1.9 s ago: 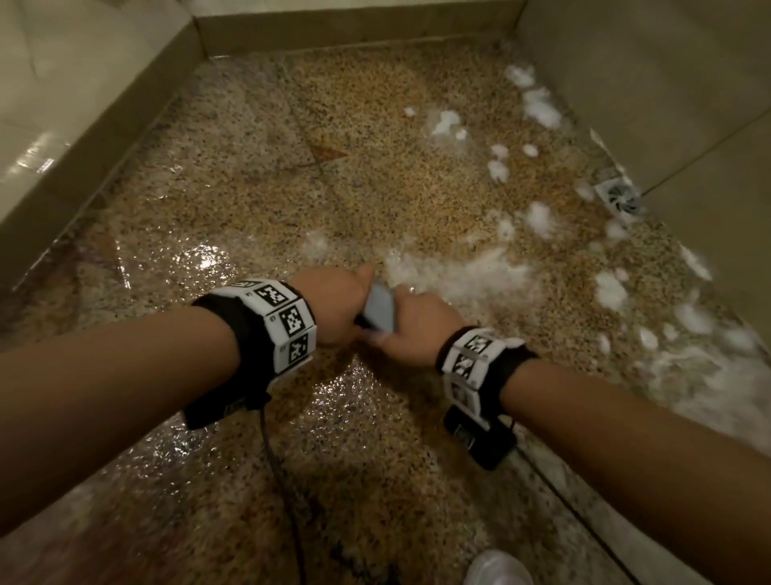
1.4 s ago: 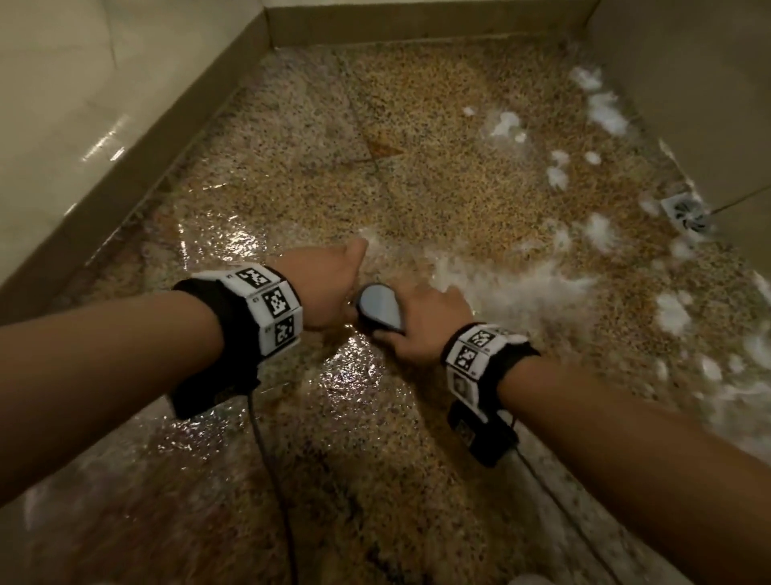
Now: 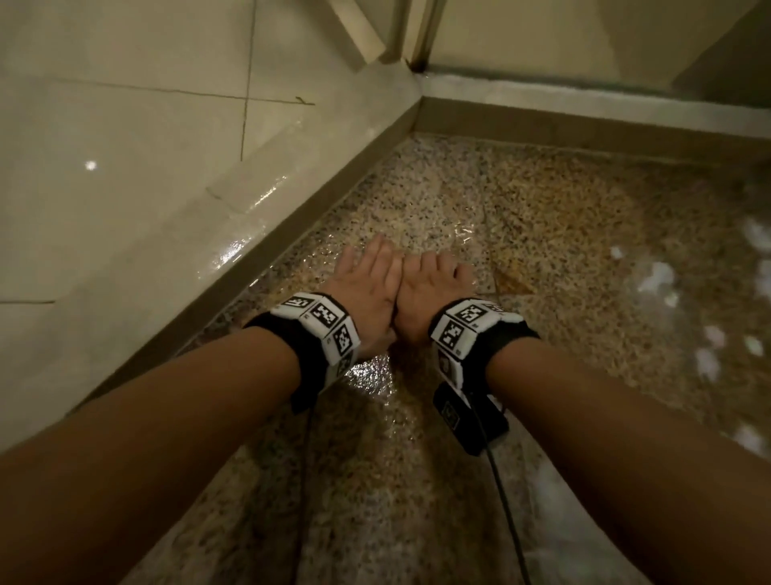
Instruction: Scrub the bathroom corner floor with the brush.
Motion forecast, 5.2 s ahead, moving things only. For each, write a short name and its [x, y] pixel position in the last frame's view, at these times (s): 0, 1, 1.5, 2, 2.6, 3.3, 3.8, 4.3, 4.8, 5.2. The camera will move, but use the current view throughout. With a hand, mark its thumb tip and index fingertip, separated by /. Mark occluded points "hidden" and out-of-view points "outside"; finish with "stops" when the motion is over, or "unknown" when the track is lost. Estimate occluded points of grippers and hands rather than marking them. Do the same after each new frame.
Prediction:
gray-blue scrub brush with dark rim: hidden [128, 478] [100, 517] [150, 558] [203, 499] [251, 484] [181, 482] [190, 401] [350, 357] [324, 428]
left hand: [403, 325]/[399, 250] [138, 423]/[166, 369] [114, 398]/[138, 365] [143, 513]/[164, 462] [192, 566]/[194, 488] [252, 501]/[226, 454] [175, 507]/[153, 476] [174, 400]/[174, 387] [324, 353]/[320, 342] [326, 455]/[303, 424]
right hand: [391, 311]/[406, 261] [96, 492]/[150, 440] [82, 554]/[125, 499] [153, 579]/[151, 509] [201, 534]/[218, 474] [226, 516]/[247, 444] [159, 509]/[189, 449] [169, 428]/[200, 369] [313, 374]/[347, 343] [296, 452]/[323, 414]

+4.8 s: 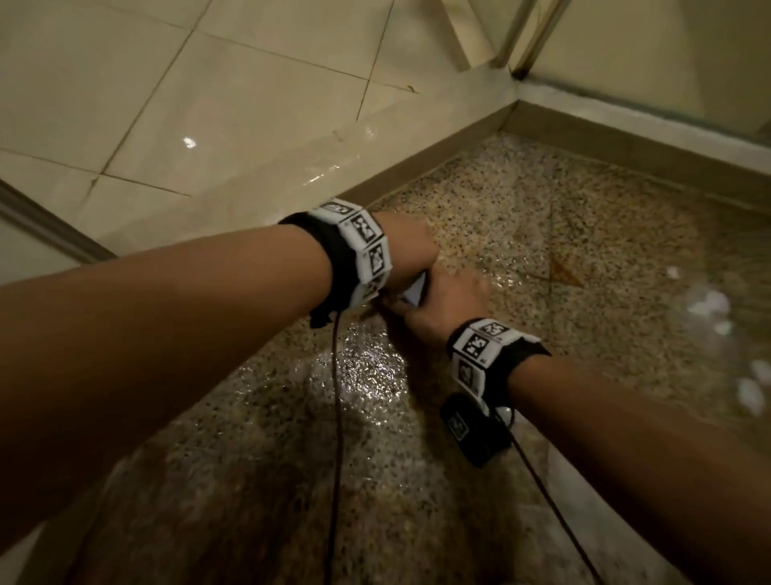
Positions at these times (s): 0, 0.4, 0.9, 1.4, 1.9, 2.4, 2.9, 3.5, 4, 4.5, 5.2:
gray-blue scrub brush with dark rim: [416, 289] [384, 338] [377, 322] [374, 358] [400, 360] [378, 422] [358, 434] [343, 435] [341, 401] [344, 373] [347, 335]
left hand: [396, 280]/[394, 271] [383, 357]/[368, 330] [388, 324]/[367, 301] [362, 390]/[355, 344] [400, 365]/[404, 324] [367, 438]/[369, 402] [349, 452]/[350, 410] [337, 453]/[339, 402] [348, 391]/[347, 362] [339, 358]/[341, 331] [344, 333]/[351, 295]
right hand: [384, 292]/[414, 281] [359, 349]/[383, 332] [358, 331]/[378, 310] [371, 378]/[380, 350] [377, 374]/[395, 335] [367, 445]/[373, 406] [344, 458]/[368, 423] [328, 451]/[345, 412] [319, 422]/[332, 378] [331, 366]/[347, 318] [329, 344]/[344, 305]

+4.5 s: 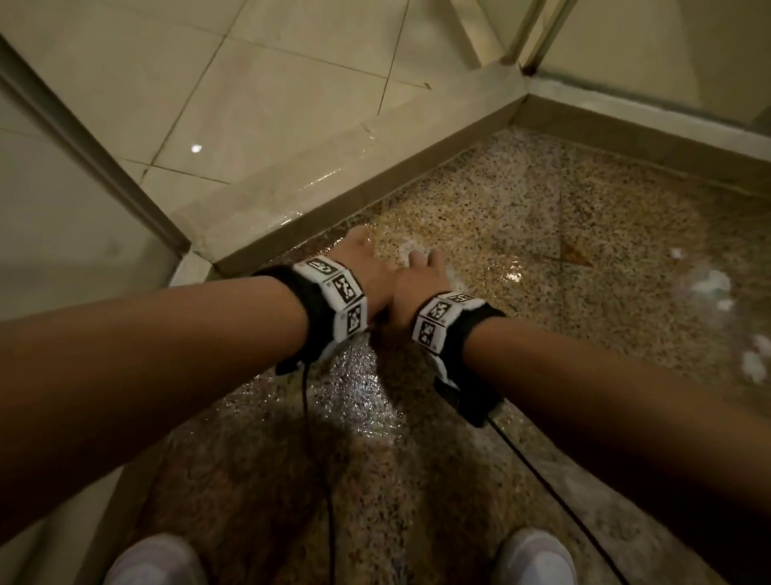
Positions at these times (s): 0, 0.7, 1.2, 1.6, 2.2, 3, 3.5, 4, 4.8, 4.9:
gray-blue scrub brush with dark rim: [375, 338] [377, 305] [346, 380] [347, 332] [351, 313] [362, 388] [384, 378] [406, 316] [305, 298] [311, 302]
left hand: [373, 322]/[374, 300] [377, 301]/[381, 269] [339, 388]/[338, 360] [335, 343]/[337, 313] [347, 308]/[350, 285] [362, 410]/[346, 381] [382, 385]/[363, 365] [410, 316]/[405, 290] [289, 288]/[285, 270] [310, 267]/[312, 264]
right hand: [364, 332]/[376, 292] [362, 312]/[373, 280] [334, 387]/[353, 368] [334, 354]/[352, 326] [334, 325]/[348, 297] [359, 408]/[370, 383] [375, 400]/[386, 364] [389, 324]/[402, 293] [279, 309]/[316, 276] [286, 304]/[320, 288]

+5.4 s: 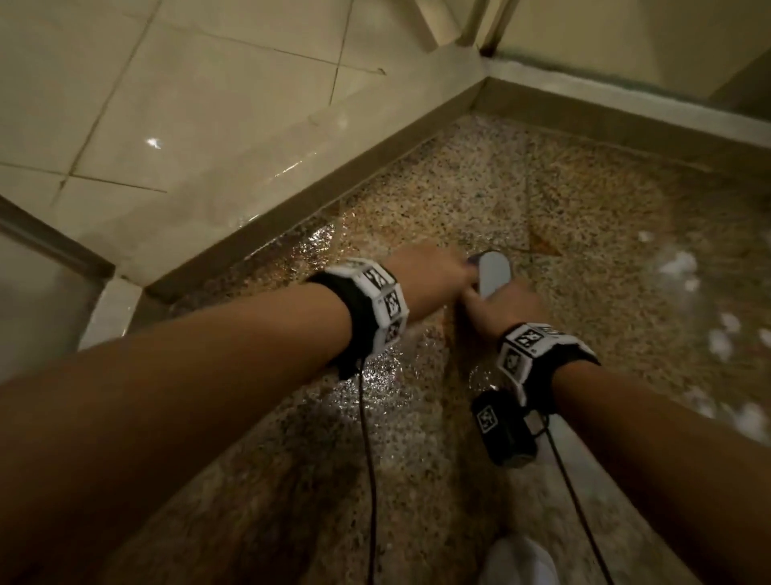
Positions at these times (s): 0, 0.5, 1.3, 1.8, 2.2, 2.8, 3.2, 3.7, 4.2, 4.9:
gray-blue scrub brush with dark rim: [493, 276] [311, 265] [351, 257] [555, 309] [387, 337] [574, 353] [335, 413] [541, 382] [440, 400] [494, 382]
left hand: [452, 280]/[467, 276] [305, 235]/[311, 227] [345, 265]/[353, 220] [400, 289]/[415, 261] [423, 231]/[438, 206] [430, 282]/[443, 254] [423, 282]/[437, 256] [436, 292]/[447, 272] [423, 288]/[427, 264] [443, 315]/[443, 296]
right hand: [453, 287]/[492, 296] [290, 282]/[333, 254] [330, 276]/[359, 269] [525, 308]/[563, 320] [363, 348]/[399, 337] [544, 362]/[582, 382] [327, 389]/[354, 383] [506, 387]/[555, 410] [412, 421]/[462, 425] [472, 402]/[512, 410]

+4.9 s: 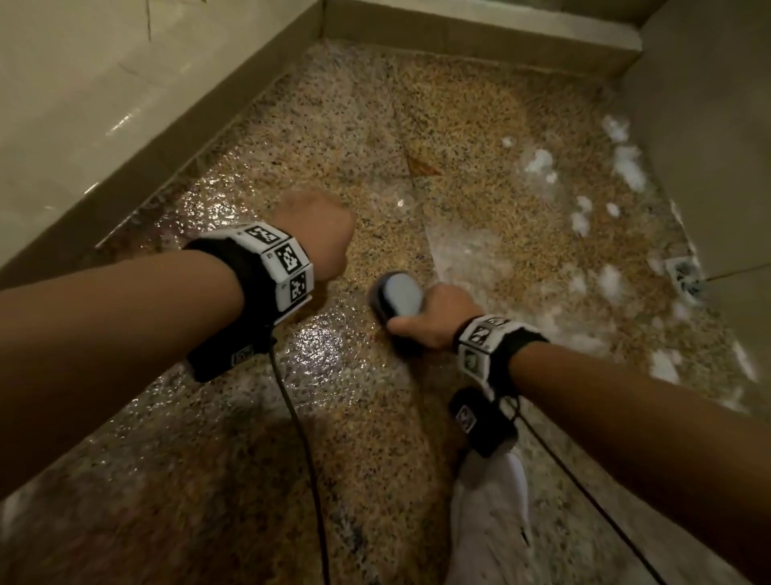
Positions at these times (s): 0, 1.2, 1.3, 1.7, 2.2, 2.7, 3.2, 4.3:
gray-blue scrub brush with dark rim: [401, 302] [360, 232] [415, 210] [389, 300] [431, 368] [501, 342] [482, 301] [309, 199]
left hand: [335, 250]/[331, 233] [340, 219]/[335, 194] [338, 221]/[338, 194] [384, 309]/[393, 257] [422, 389]/[426, 356] [489, 363]/[500, 324] [476, 309]/[473, 287] [310, 211]/[296, 200]
right hand: [386, 326]/[424, 322] [337, 249]/[362, 251] [391, 221]/[419, 233] [371, 321]/[390, 300] [412, 393]/[414, 363] [477, 360]/[503, 359] [456, 318]/[470, 305] [300, 220]/[301, 192]

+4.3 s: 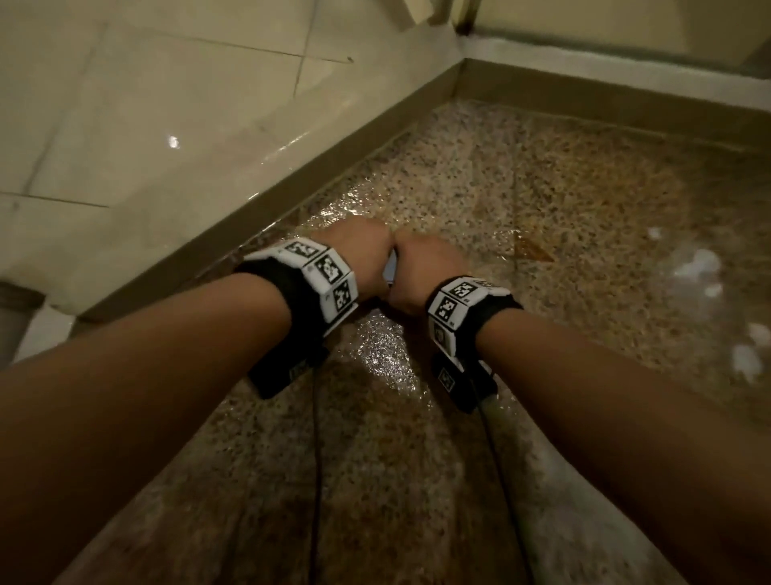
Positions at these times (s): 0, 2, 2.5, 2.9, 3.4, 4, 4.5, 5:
gray-blue scrub brush with dark rim: [392, 267] [389, 267] [393, 268] [357, 231] hidden hidden hidden hidden
left hand: [388, 281]/[377, 266] [409, 253]/[405, 229] [391, 299]/[383, 261] [347, 252]/[341, 223] [367, 198]/[360, 190] [355, 226]/[357, 210] [360, 175]/[353, 177] [374, 219]/[374, 207]
right hand: [377, 286]/[386, 256] [398, 255]/[415, 252] [381, 290]/[395, 248] [342, 249]/[360, 226] [345, 218]/[373, 179] [331, 249]/[346, 217] [325, 213]/[347, 192] [352, 241]/[370, 233]

